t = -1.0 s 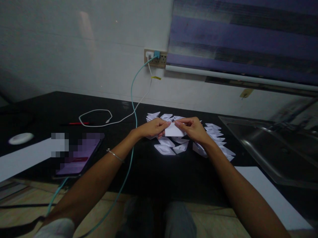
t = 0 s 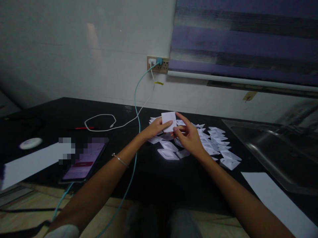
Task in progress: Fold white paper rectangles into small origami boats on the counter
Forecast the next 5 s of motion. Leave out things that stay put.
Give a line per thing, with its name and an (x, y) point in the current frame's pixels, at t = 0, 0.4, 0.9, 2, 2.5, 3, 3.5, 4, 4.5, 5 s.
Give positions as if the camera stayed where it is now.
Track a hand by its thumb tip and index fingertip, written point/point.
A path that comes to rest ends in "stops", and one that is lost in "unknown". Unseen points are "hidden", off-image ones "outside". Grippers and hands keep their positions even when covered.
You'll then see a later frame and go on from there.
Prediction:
white folded paper piece: (169, 121) (171, 121) (176, 126) (176, 122) (177, 118) (180, 118) (179, 124) (179, 123) (177, 125) (177, 128)
left hand: (174, 123)/(172, 124) (176, 123)/(177, 125) (178, 129)/(184, 127) (176, 126)/(174, 118) (172, 125)/(168, 123) (174, 127)/(173, 125) (177, 129)/(178, 122) (176, 123)/(174, 129) (176, 122)/(172, 129) (175, 121)/(171, 128)
right hand: (173, 128)/(175, 113) (178, 126)/(175, 116) (174, 125)/(176, 127) (181, 125)/(179, 127) (180, 126)/(179, 127) (183, 123)/(182, 124) (185, 122)/(184, 124) (184, 123)/(183, 123) (182, 124)/(183, 125) (180, 127)/(182, 129)

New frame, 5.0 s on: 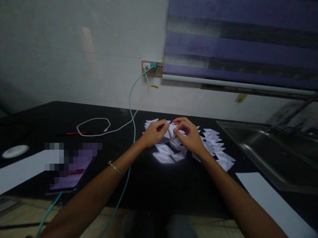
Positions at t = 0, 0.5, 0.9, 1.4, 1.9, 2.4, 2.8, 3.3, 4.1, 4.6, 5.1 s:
white folded paper piece: (171, 131) (170, 132) (170, 137) (168, 135) (171, 134) (169, 129) (170, 134) (171, 125) (168, 118) (168, 121) (169, 122)
left hand: (170, 124)/(166, 131) (170, 125)/(166, 132) (170, 127)/(165, 134) (172, 129)/(167, 135) (172, 131)/(168, 137) (171, 134)/(163, 143) (171, 139)/(163, 144) (169, 126)/(171, 124) (168, 123)/(167, 124) (170, 123)/(161, 113) (169, 121)/(165, 131)
right hand: (174, 130)/(177, 132) (172, 131)/(175, 133) (170, 130)/(171, 133) (170, 133)/(169, 134) (172, 130)/(171, 131) (174, 128)/(173, 126) (174, 130)/(172, 127) (175, 127)/(173, 125) (174, 127)/(175, 127) (170, 129)/(174, 125) (170, 130)/(171, 129)

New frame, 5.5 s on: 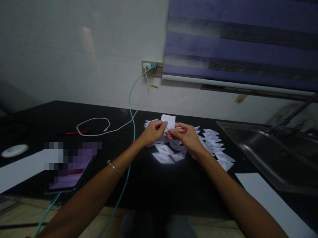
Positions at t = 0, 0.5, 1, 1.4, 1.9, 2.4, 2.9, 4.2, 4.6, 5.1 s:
left hand: (169, 122)/(163, 133) (169, 122)/(162, 134) (169, 124)/(163, 138) (167, 121)/(161, 137) (169, 123)/(165, 136) (169, 120)/(165, 131) (173, 129)/(167, 140) (171, 131)/(165, 141) (172, 129)/(168, 138) (164, 124)/(164, 118)
right hand: (169, 130)/(170, 130) (168, 132)/(171, 133) (168, 132)/(171, 132) (166, 135)/(169, 133) (165, 136)/(171, 138) (169, 131)/(170, 132) (172, 127)/(174, 121) (176, 127)/(177, 122) (179, 124)/(180, 121) (179, 124)/(179, 121)

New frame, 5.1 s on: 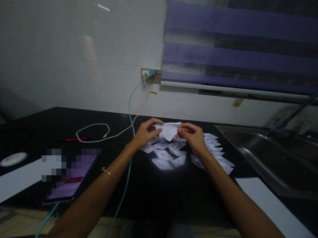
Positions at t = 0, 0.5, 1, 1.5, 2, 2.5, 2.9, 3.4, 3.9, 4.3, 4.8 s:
left hand: (163, 130)/(162, 124) (163, 134)/(167, 130) (163, 132)/(163, 130) (163, 128)/(165, 126) (160, 129)/(162, 128) (169, 127)/(168, 128) (170, 132)/(170, 132) (169, 133)/(167, 137) (170, 134)/(168, 141) (168, 134)/(162, 144) (165, 132)/(164, 138)
right hand: (178, 129)/(178, 127) (174, 133)/(171, 131) (179, 129)/(178, 127) (179, 128)/(178, 126) (179, 129)/(177, 127) (179, 132)/(176, 128) (179, 132)/(176, 128) (181, 127)/(181, 121) (173, 133)/(172, 136) (176, 135)/(174, 141) (178, 130)/(176, 137)

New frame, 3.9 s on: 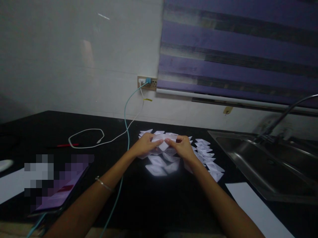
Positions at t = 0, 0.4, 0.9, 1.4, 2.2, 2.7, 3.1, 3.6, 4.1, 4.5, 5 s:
white folded paper piece: (164, 141) (162, 142) (163, 138) (163, 134) (164, 134) (164, 136) (163, 132) (164, 130) (164, 132) stops
left hand: (164, 141)/(161, 147) (161, 140)/(155, 150) (158, 138)/(157, 144) (161, 135)/(162, 131) (161, 141)/(162, 132) (160, 140)/(164, 139) (160, 136)/(162, 134) (158, 135)/(159, 133) (160, 137)/(159, 137) (162, 141)/(163, 140) (162, 137)/(158, 130)
right hand: (166, 140)/(166, 142) (169, 141)/(167, 147) (171, 137)/(170, 144) (171, 135)/(167, 137) (168, 140)/(167, 136) (167, 141)/(166, 140) (170, 138)/(169, 137) (173, 137)/(172, 135) (169, 137)/(171, 138) (166, 142)/(165, 140) (167, 137)/(170, 137)

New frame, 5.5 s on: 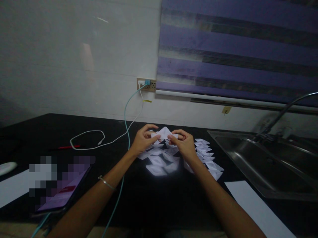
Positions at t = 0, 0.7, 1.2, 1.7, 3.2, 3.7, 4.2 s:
white folded paper piece: (164, 134) (161, 135) (158, 136) (157, 135) (159, 136) (160, 135) (162, 134)
left hand: (162, 137)/(158, 129) (164, 140)/(158, 149) (152, 129)/(150, 144) (149, 126)/(146, 142) (161, 138)/(161, 136) (161, 137)/(161, 134) (162, 137)/(163, 135)
right hand: (168, 136)/(171, 133) (164, 138)/(165, 137) (164, 139)/(162, 138) (163, 139)/(162, 139) (161, 147)/(159, 143) (163, 148)/(161, 142) (163, 143)/(165, 142)

